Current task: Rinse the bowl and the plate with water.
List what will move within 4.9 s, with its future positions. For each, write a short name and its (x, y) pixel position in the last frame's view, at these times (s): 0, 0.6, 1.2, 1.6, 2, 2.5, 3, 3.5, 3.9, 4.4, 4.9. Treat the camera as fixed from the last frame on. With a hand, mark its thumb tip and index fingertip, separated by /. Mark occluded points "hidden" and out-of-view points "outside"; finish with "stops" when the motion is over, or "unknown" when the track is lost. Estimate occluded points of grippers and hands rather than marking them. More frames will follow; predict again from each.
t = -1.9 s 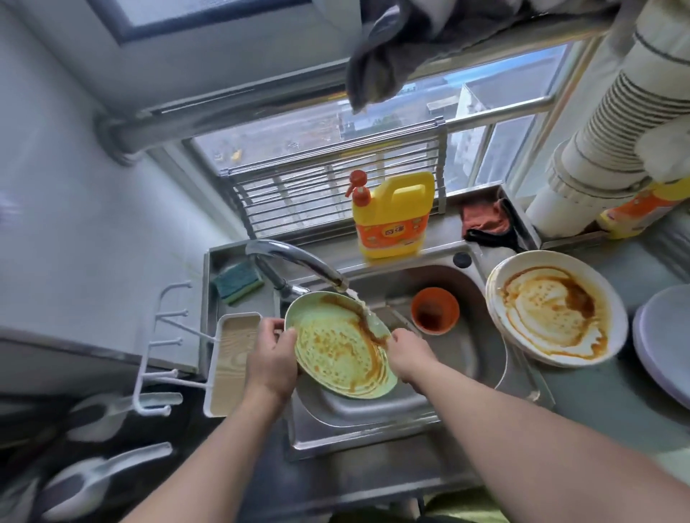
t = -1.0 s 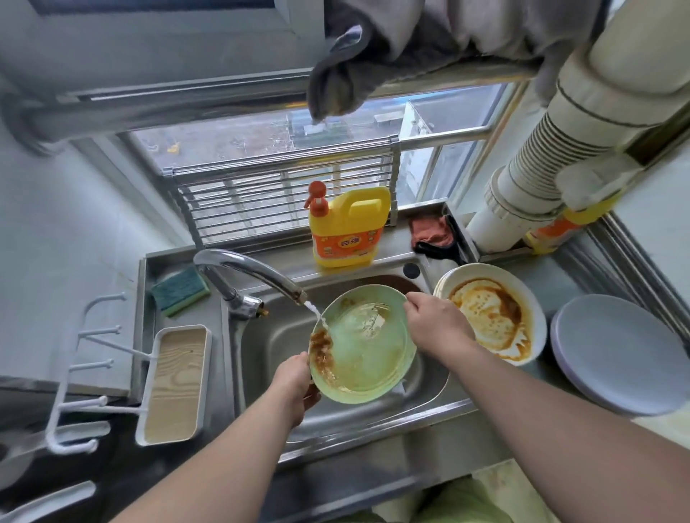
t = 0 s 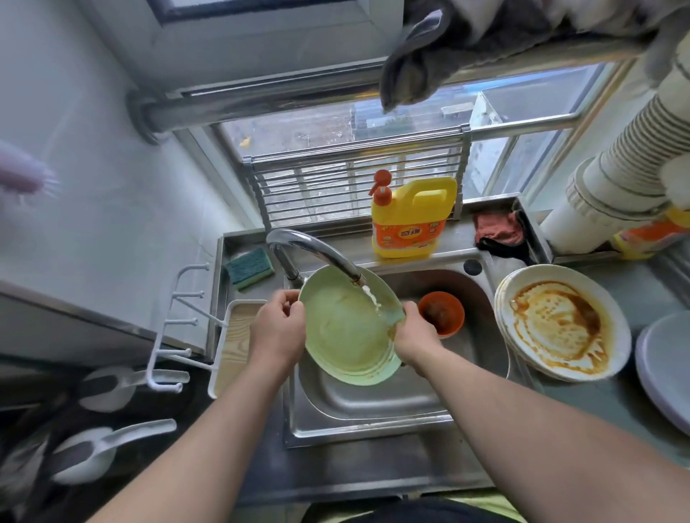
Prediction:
light green plate: (351, 325) (389, 325) (404, 298) (369, 297) (341, 326) (388, 336) (420, 323) (393, 300) (359, 313) (372, 336) (405, 318)
left hand: (299, 303)/(305, 295) (325, 319)/(334, 338) (337, 281)/(350, 284) (318, 263)/(327, 268) (302, 271)/(301, 287) (333, 329)/(337, 334) (357, 310)/(368, 329) (340, 281)/(343, 285) (332, 270)/(328, 269) (324, 317)/(338, 321) (372, 312)/(381, 314)
right hand: (404, 326)/(398, 318) (445, 282)/(433, 279) (463, 285)/(456, 278) (413, 301)/(407, 300) (392, 326)/(378, 339) (442, 300)/(434, 319) (471, 279)/(471, 297) (449, 296)/(440, 301) (406, 324)/(392, 325) (428, 340)/(415, 346) (445, 271)/(436, 267)

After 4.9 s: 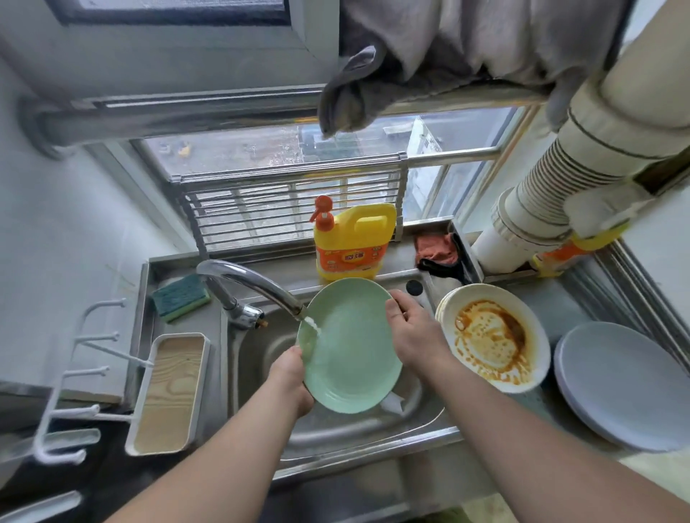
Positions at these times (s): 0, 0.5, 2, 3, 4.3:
light green plate: (350, 345) (340, 312) (363, 336) (325, 347) (288, 360)
left hand: (318, 340)/(327, 342) (279, 299)/(291, 298) (319, 331)/(325, 332) (293, 363)/(296, 370) (239, 381)/(269, 389)
right hand: (388, 297)/(380, 293) (398, 297)/(394, 287) (407, 307)/(396, 301) (383, 314)/(373, 326) (325, 318)/(320, 329)

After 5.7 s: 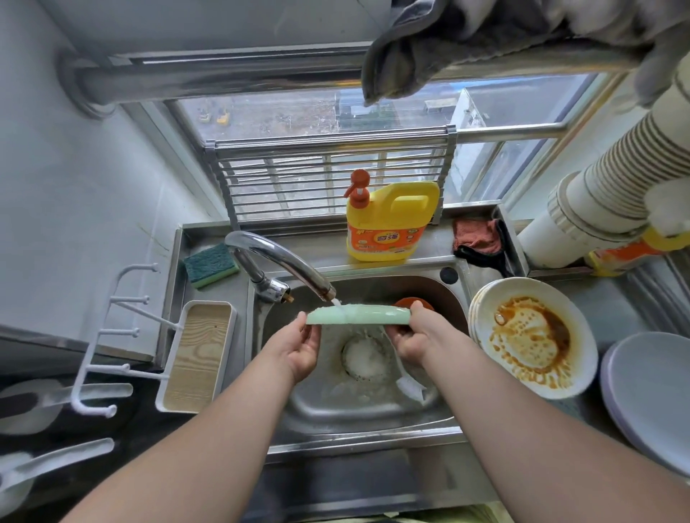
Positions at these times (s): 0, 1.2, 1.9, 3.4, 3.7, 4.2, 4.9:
light green plate: (358, 315) (365, 347) (324, 325) (353, 337) (368, 322) (389, 342) (416, 364)
left hand: (305, 311)/(322, 315) (308, 329)/(327, 334) (278, 331)/(293, 337) (308, 326)/(310, 299) (303, 317)/(331, 319) (355, 381)/(368, 390) (351, 357)/(359, 374)
right hand: (407, 296)/(395, 312) (422, 334)/(409, 344) (371, 293)/(360, 297) (416, 321)/(398, 326) (415, 277)/(401, 279) (439, 303)/(436, 313) (496, 345)/(481, 337)

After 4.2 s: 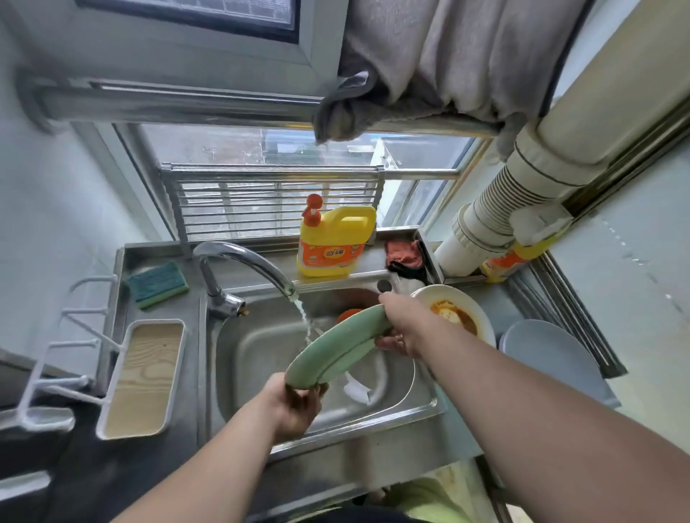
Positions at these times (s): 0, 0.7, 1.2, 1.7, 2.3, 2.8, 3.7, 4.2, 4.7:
light green plate: (339, 346) (366, 364) (530, 358) (543, 370) (550, 371) stops
white shallow bowl: (454, 319) (454, 319) (454, 319) (454, 319) (453, 330) (452, 337) (369, 341) (294, 365) (306, 335)
left hand: (313, 379)/(325, 386) (309, 357)/(317, 371) (502, 338)/(499, 330) (517, 349)/(508, 342) (414, 334)/(408, 338) (417, 340)/(408, 344) (317, 336)/(323, 352) (244, 354)/(240, 380) (257, 364)/(272, 368)
right hand: (381, 301)/(379, 312) (425, 333)/(414, 330) (599, 352)/(582, 340) (608, 367)/(601, 367) (497, 325)/(488, 313) (490, 321)/(490, 317) (418, 311)/(413, 328) (343, 342)/(340, 356) (356, 309)/(359, 322)

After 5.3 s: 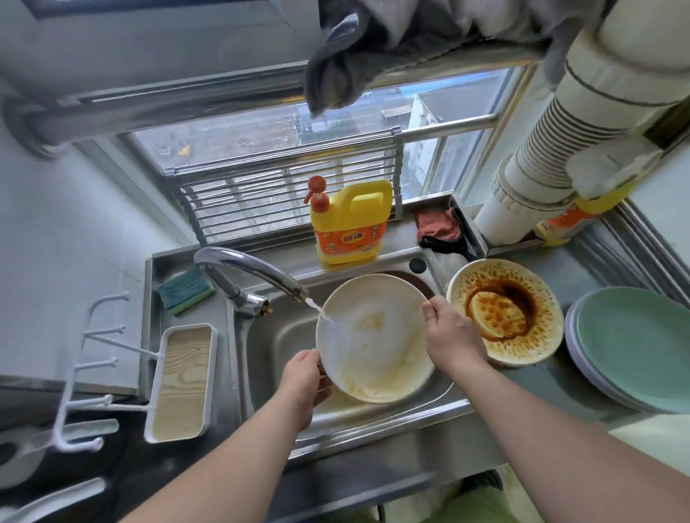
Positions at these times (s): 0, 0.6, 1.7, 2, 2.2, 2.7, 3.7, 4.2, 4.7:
white shallow bowl: (376, 338) (326, 352) (375, 349) (360, 346) (347, 363) (325, 365) (297, 345) (344, 349) (347, 324)
left hand: (321, 357)/(331, 360) (265, 343)/(273, 353) (320, 356)/(328, 349) (299, 356)/(311, 347) (286, 363)/(304, 362) (263, 373)/(287, 353) (234, 363)/(227, 338) (286, 386)/(289, 354) (304, 358)/(294, 327)
right hand: (427, 302)/(431, 321) (385, 326)/(381, 345) (436, 316)/(428, 335) (421, 310)/(416, 330) (410, 330)/(404, 350) (381, 332)/(378, 349) (339, 304)/(342, 314) (378, 294)/(381, 309) (388, 275)/(389, 289)

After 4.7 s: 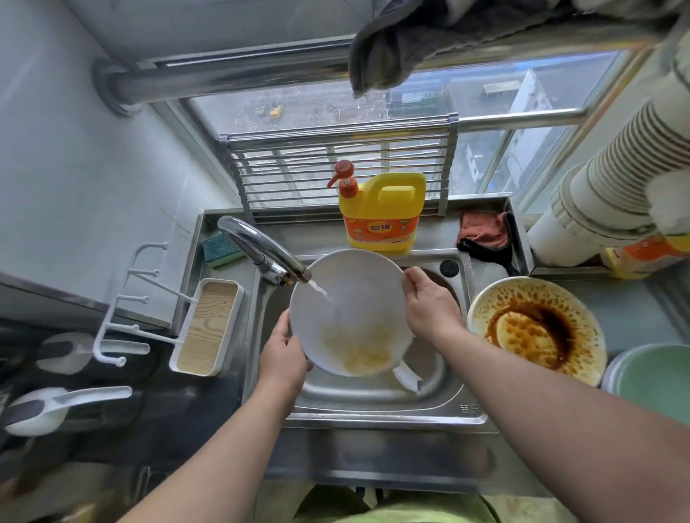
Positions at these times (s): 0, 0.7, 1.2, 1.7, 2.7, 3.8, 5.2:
white shallow bowl: (351, 313) (292, 291) (341, 290) (387, 288) (339, 271) (355, 305) (359, 338)
left hand: (304, 335)/(302, 304) (229, 304)/(235, 297) (284, 311)/(289, 307) (330, 303)/(336, 306) (286, 277)/(285, 267) (304, 290)/(300, 292) (303, 313)/(313, 343)
right hand: (405, 273)/(405, 288) (349, 268)/(349, 283) (394, 253)/(392, 262) (443, 254)/(445, 270) (401, 271)/(398, 287) (420, 299)/(417, 316) (414, 330)/(403, 336)

